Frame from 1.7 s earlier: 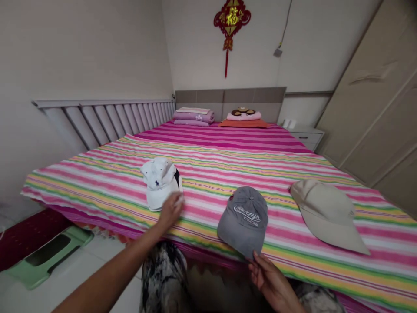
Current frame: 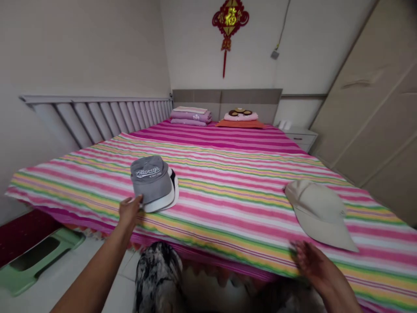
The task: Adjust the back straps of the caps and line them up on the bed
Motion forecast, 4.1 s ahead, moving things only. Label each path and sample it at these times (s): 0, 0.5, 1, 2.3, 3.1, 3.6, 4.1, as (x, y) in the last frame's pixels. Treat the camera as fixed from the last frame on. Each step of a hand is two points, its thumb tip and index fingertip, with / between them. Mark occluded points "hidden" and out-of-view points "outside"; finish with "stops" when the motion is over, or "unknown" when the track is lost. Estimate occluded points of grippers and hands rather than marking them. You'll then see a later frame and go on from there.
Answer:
beige baseball cap: (319, 211) (319, 209) (299, 202) (242, 280) (240, 283) (216, 262) (233, 253)
right hand: (301, 244)/(304, 242) (329, 239)/(337, 237) (311, 240)/(317, 233) (261, 243)/(253, 241) (259, 230)/(264, 242) (246, 242)/(240, 240) (257, 205)/(253, 206)

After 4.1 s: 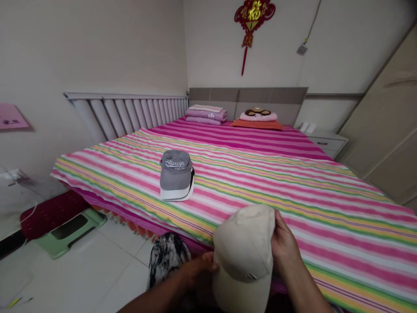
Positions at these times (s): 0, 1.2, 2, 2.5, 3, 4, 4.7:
beige baseball cap: (244, 253) (173, 169) (173, 168) (177, 171) stops
right hand: (273, 209)/(269, 209) (250, 219)/(249, 220) (190, 189)/(188, 190) unknown

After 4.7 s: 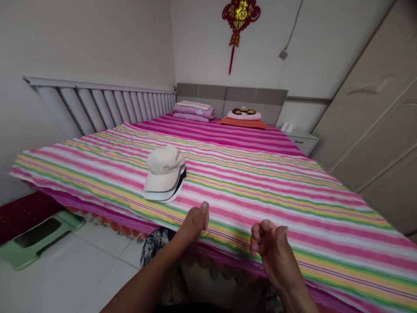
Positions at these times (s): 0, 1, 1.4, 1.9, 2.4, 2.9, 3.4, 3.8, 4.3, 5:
beige baseball cap: (164, 167) (164, 168) (163, 166) (184, 158) (226, 232) (236, 249) (230, 271) (230, 279) (224, 284) (220, 287)
left hand: (205, 202)/(204, 227) (151, 188)/(150, 191) (149, 182)/(148, 185) (179, 197)/(175, 187) (198, 248)/(202, 238) (205, 225)/(212, 219) (214, 233)/(220, 226) (223, 239)/(219, 236) (220, 240)/(218, 235) (219, 238)/(218, 234)
right hand: (280, 224)/(262, 236) (220, 257)/(220, 266) (217, 264)/(219, 272) (220, 259)/(218, 264) (258, 217)/(249, 211) (272, 238)/(261, 222) (274, 270)/(271, 267) (274, 266)/(267, 267) (260, 249)/(249, 249) (242, 249)/(242, 258)

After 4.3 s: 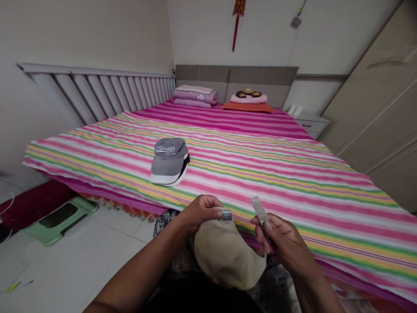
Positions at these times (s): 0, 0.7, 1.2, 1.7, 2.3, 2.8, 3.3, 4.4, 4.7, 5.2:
left hand: (224, 214)/(222, 212) (223, 212)/(222, 210) (224, 212)/(222, 210) (230, 213)/(227, 212) (231, 220)/(230, 213) (232, 225)/(232, 215) (231, 222)/(234, 214) (229, 219)/(233, 209) (230, 224)/(231, 210) (230, 223)/(226, 213)
right hand: (263, 221)/(252, 222) (245, 221)/(245, 230) (244, 223)/(244, 231) (241, 220)/(241, 227) (240, 217)/(242, 225) (244, 218)/(248, 228) (244, 219)/(247, 228) (238, 214)/(241, 222) stops

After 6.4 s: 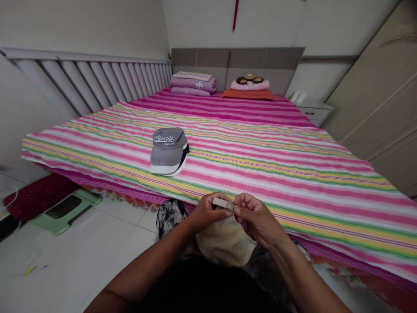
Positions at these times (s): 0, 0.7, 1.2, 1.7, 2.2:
left hand: (231, 214)/(229, 203) (221, 208)/(221, 198) (227, 215)/(224, 204) (225, 215)/(225, 203) (223, 205)/(228, 205)
right hand: (234, 208)/(237, 205) (236, 208)/(237, 215) (229, 207)/(234, 216) (231, 204)/(234, 207) (241, 196)/(235, 203)

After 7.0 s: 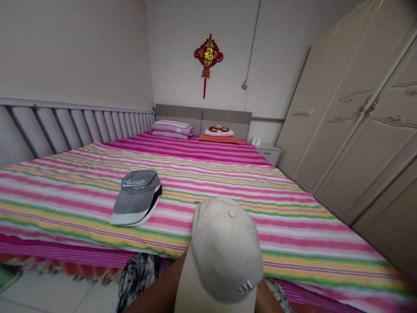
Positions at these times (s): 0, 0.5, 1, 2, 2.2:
beige baseball cap: hidden (221, 265) (236, 268) (247, 224) (258, 209)

